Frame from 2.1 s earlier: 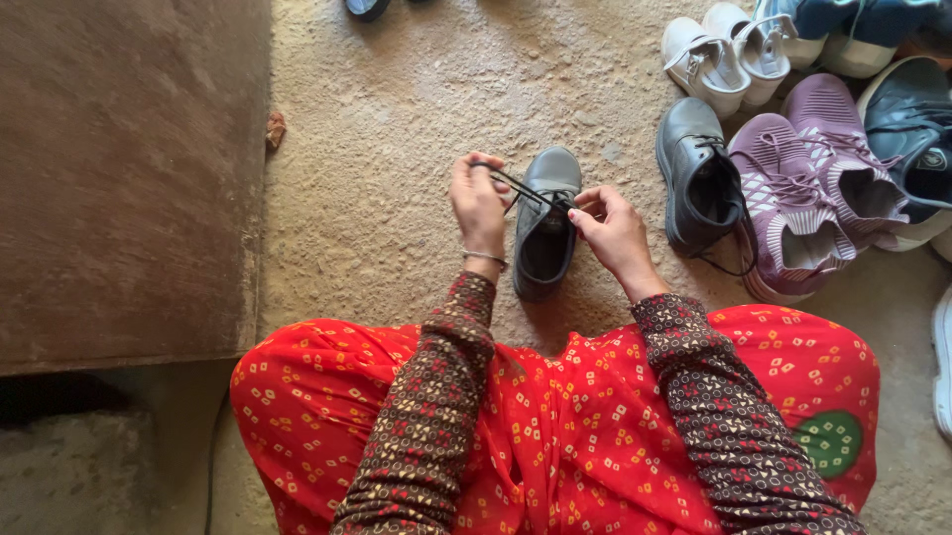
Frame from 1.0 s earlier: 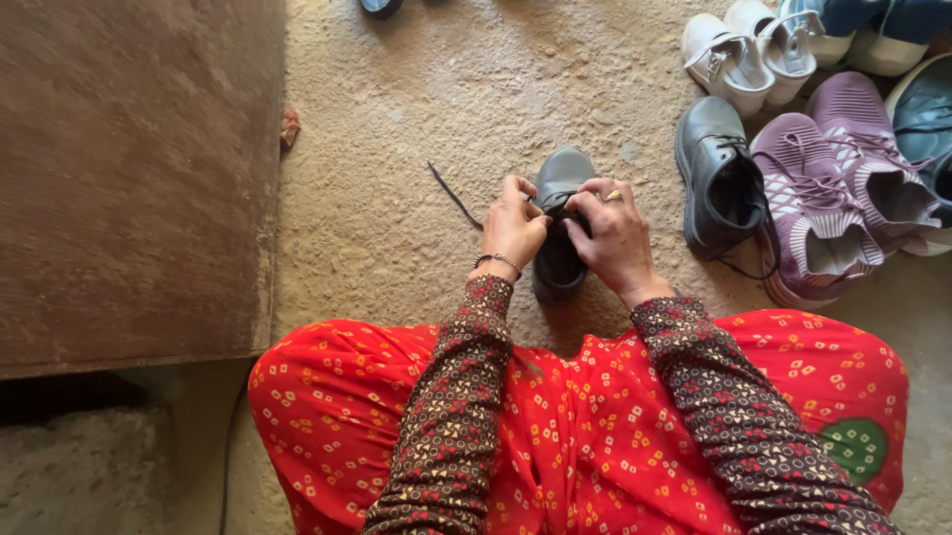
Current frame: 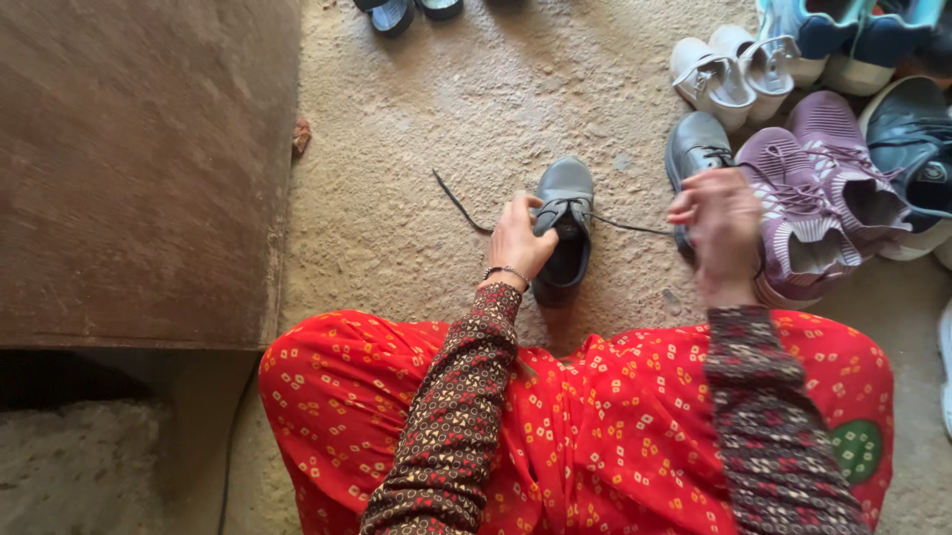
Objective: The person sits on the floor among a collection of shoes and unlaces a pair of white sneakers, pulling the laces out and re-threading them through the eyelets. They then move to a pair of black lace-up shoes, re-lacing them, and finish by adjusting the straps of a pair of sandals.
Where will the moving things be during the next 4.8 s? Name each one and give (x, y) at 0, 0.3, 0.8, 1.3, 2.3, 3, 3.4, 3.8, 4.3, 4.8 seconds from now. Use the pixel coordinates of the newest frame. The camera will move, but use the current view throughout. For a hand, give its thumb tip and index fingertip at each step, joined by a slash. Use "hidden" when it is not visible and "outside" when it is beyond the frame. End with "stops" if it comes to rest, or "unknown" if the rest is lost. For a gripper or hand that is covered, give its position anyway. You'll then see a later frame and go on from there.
black lace-up shoe: (564, 226) (566, 230) (556, 183) (540, 183) (661, 149) (924, 362) (874, 352) (915, 343) (903, 328) (903, 328)
black lace-up shoe: (698, 160) (698, 160) (723, 172) (613, 151) (785, 125) outside outside outside outside outside
left hand: (549, 232)/(534, 201) (548, 262)/(520, 230) (530, 211)/(521, 175) (525, 214)/(509, 187) (645, 206)/(628, 165) (915, 354)/(894, 329) (884, 352)/(861, 323) (892, 319)/(892, 306) (660, 220)/(673, 201) (398, 59)/(390, 46)
right hand: (704, 172)/(692, 183) (570, 265)/(598, 266) (674, 241)/(690, 205) (593, 218)/(577, 181) (660, 230)/(690, 204) (940, 438)/outside (951, 411)/outside outside (661, 241)/(666, 207) (416, 87)/(405, 33)

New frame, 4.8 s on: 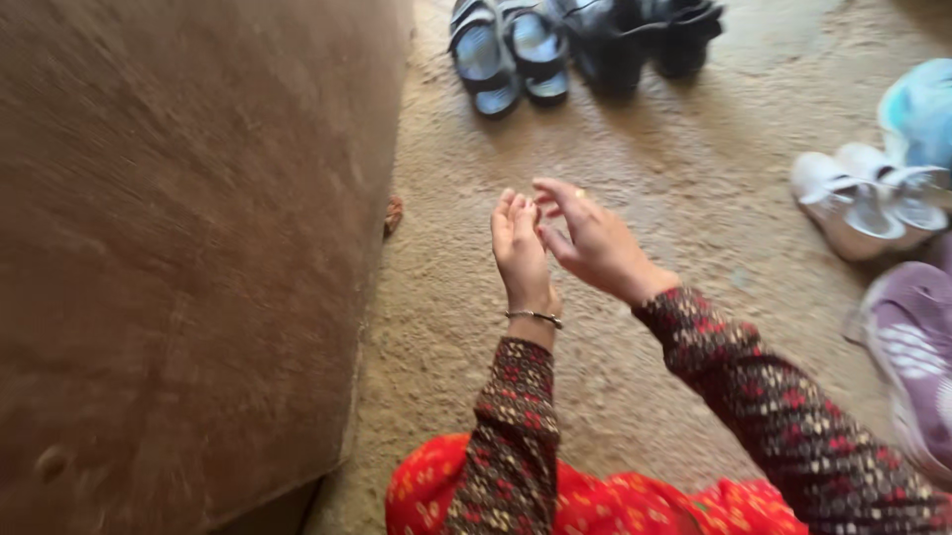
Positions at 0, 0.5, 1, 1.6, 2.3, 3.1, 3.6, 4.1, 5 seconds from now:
black sandal with grey straps: (482, 53) (467, 73) (528, 260) (550, 358) stops
black sandal with grey straps: (535, 42) (521, 56) (591, 255) (600, 313) (692, 394) (691, 413) (663, 381) (677, 382) (668, 376)
left hand: (525, 204)/(513, 186) (482, 198)/(492, 184) (483, 203)/(481, 193) (611, 341)/(610, 342) (687, 386)/(714, 397) (674, 424)/(675, 385) (674, 401)/(670, 392) (677, 403)/(669, 392) (678, 413)/(678, 393)
right hand: (544, 234)/(539, 184) (488, 124)/(485, 79) (562, 341)/(568, 324) (735, 474)/(728, 439) (703, 431)/(701, 397) (700, 406)/(689, 406) (720, 409)/(706, 404) (716, 436)/(708, 410) (707, 418)/(702, 398)

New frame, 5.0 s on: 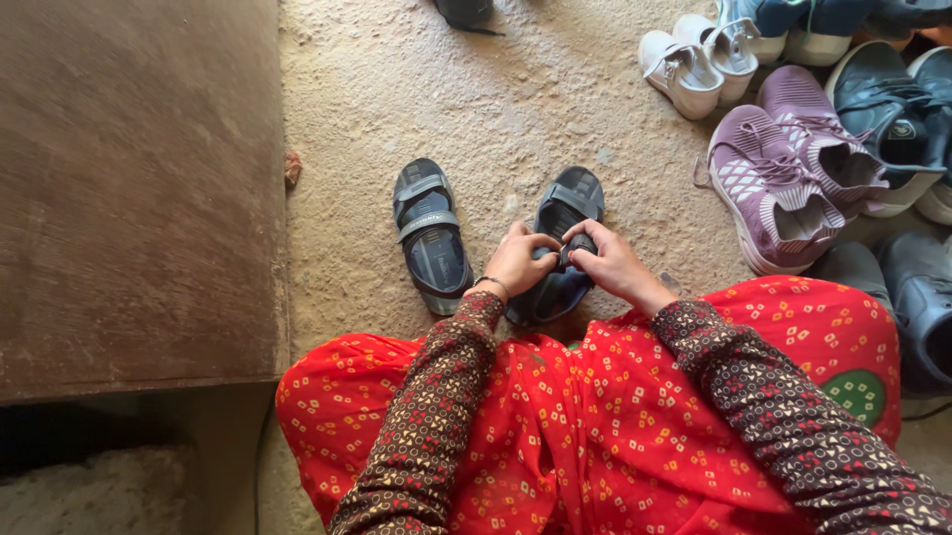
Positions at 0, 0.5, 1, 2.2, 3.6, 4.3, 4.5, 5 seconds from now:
left hand: (556, 260)/(556, 246) (544, 257)/(531, 250) (540, 254)/(541, 247) (548, 266)/(543, 232) (538, 258)/(527, 229) (544, 226)/(541, 212) (563, 232)/(561, 209) (566, 225)/(548, 198)
right hand: (572, 253)/(568, 240) (557, 266)/(570, 246) (551, 263)/(560, 249) (551, 262)/(558, 243) (676, 189)/(651, 190) (596, 226)/(598, 194) (580, 239)/(581, 202) (570, 236)/(573, 206)

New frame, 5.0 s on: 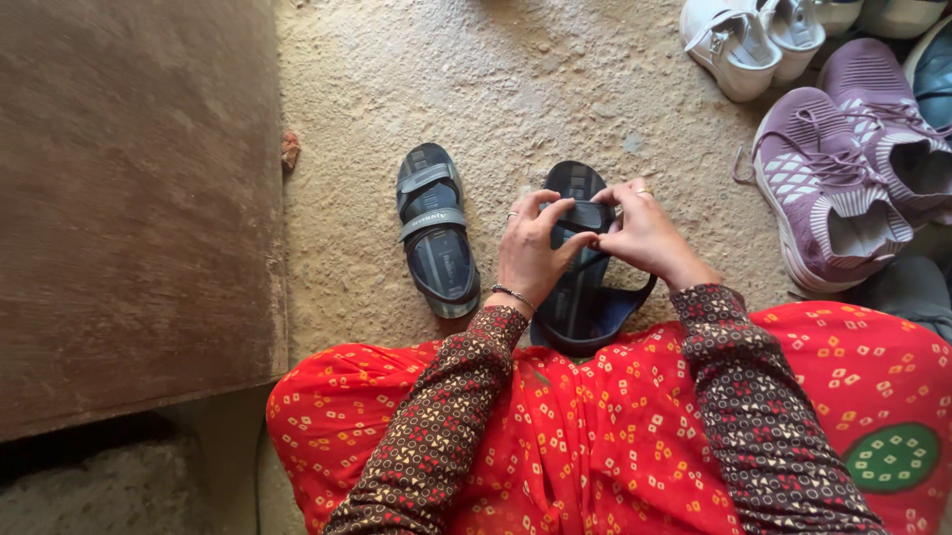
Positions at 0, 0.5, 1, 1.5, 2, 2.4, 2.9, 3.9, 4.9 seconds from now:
black sandal with grey straps: (574, 256) (562, 255) (560, 256) stops
left hand: (588, 234)/(569, 202) (579, 225)/(553, 208) (562, 210)/(550, 212) (559, 209)/(548, 212) (554, 206)/(547, 212) (551, 205)/(545, 214) (551, 204)/(544, 215) (568, 209)/(559, 210) (550, 201)/(553, 203)
right hand: (592, 240)/(597, 205) (591, 234)/(579, 205) (572, 230)/(578, 201) (567, 235)/(576, 201) (567, 233)/(574, 202) (570, 232)/(575, 201) (573, 229)/(576, 198) (576, 207)/(576, 209) (581, 211)/(577, 213)

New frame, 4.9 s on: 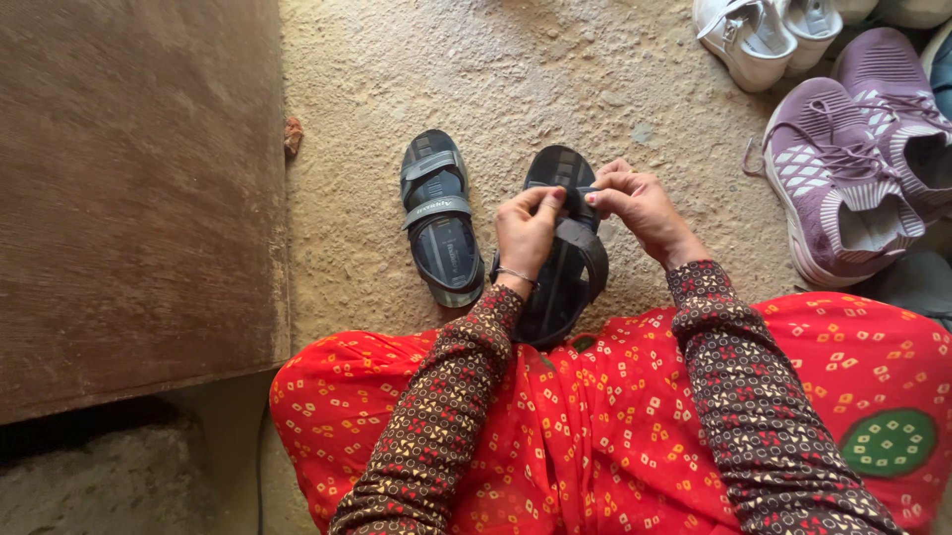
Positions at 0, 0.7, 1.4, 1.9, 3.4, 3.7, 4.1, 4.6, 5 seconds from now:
left hand: (559, 189)/(562, 191) (531, 190)/(543, 197) (505, 181)/(504, 175) (526, 189)/(499, 160) (530, 198)/(530, 178) (531, 184)/(532, 179) (529, 204)/(528, 179) (532, 205)/(527, 175) (550, 200)/(542, 182)
right hand: (590, 199)/(587, 201) (592, 199)/(591, 202) (591, 205)/(584, 188) (559, 219)/(562, 188) (557, 220)/(557, 191) (556, 220)/(557, 192) (557, 219)/(558, 191) (558, 220)/(558, 192) (559, 227)/(562, 196)

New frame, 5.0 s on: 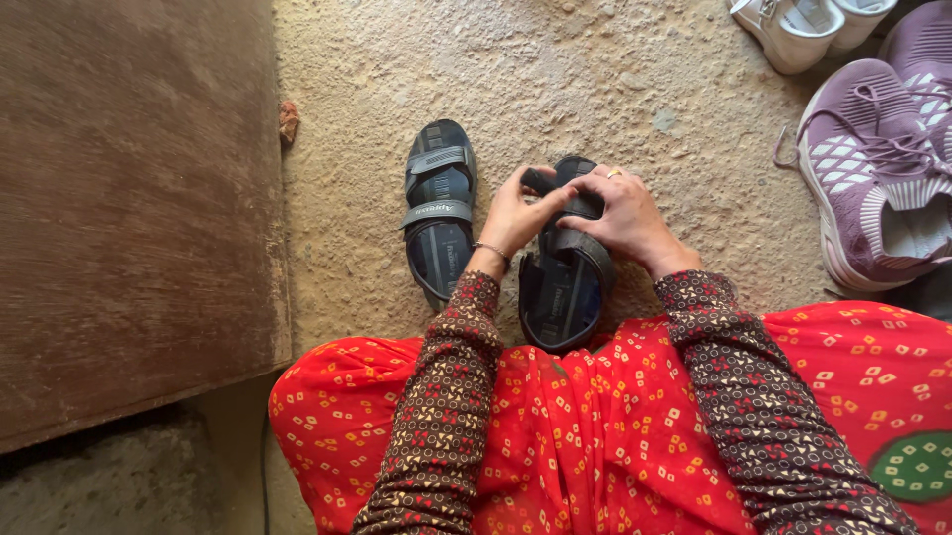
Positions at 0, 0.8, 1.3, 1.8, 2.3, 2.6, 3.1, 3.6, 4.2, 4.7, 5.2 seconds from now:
black sandal with grey straps: (567, 253) (582, 257) (578, 255) (574, 255) (577, 257) (576, 260) (580, 261) (565, 257) (568, 255) (578, 243) (608, 245)
left hand: (558, 195)/(550, 177) (566, 221)/(558, 190) (564, 212)/(555, 185) (551, 203)/(550, 190) (563, 206)/(554, 197) (554, 205)/(551, 199) (551, 201)/(550, 198) (562, 216)/(549, 188) (566, 218)/(557, 189) (551, 219)/(527, 196) (594, 247)/(586, 244)
right hand: (567, 224)/(571, 192) (574, 211)/(574, 190) (587, 203)/(574, 182) (563, 221)/(561, 190) (565, 220)/(570, 193) (576, 210)/(563, 188) (598, 200)/(578, 188) (572, 206)/(560, 188) (588, 190)/(586, 182) (665, 157)/(660, 144) (652, 274)/(653, 244)

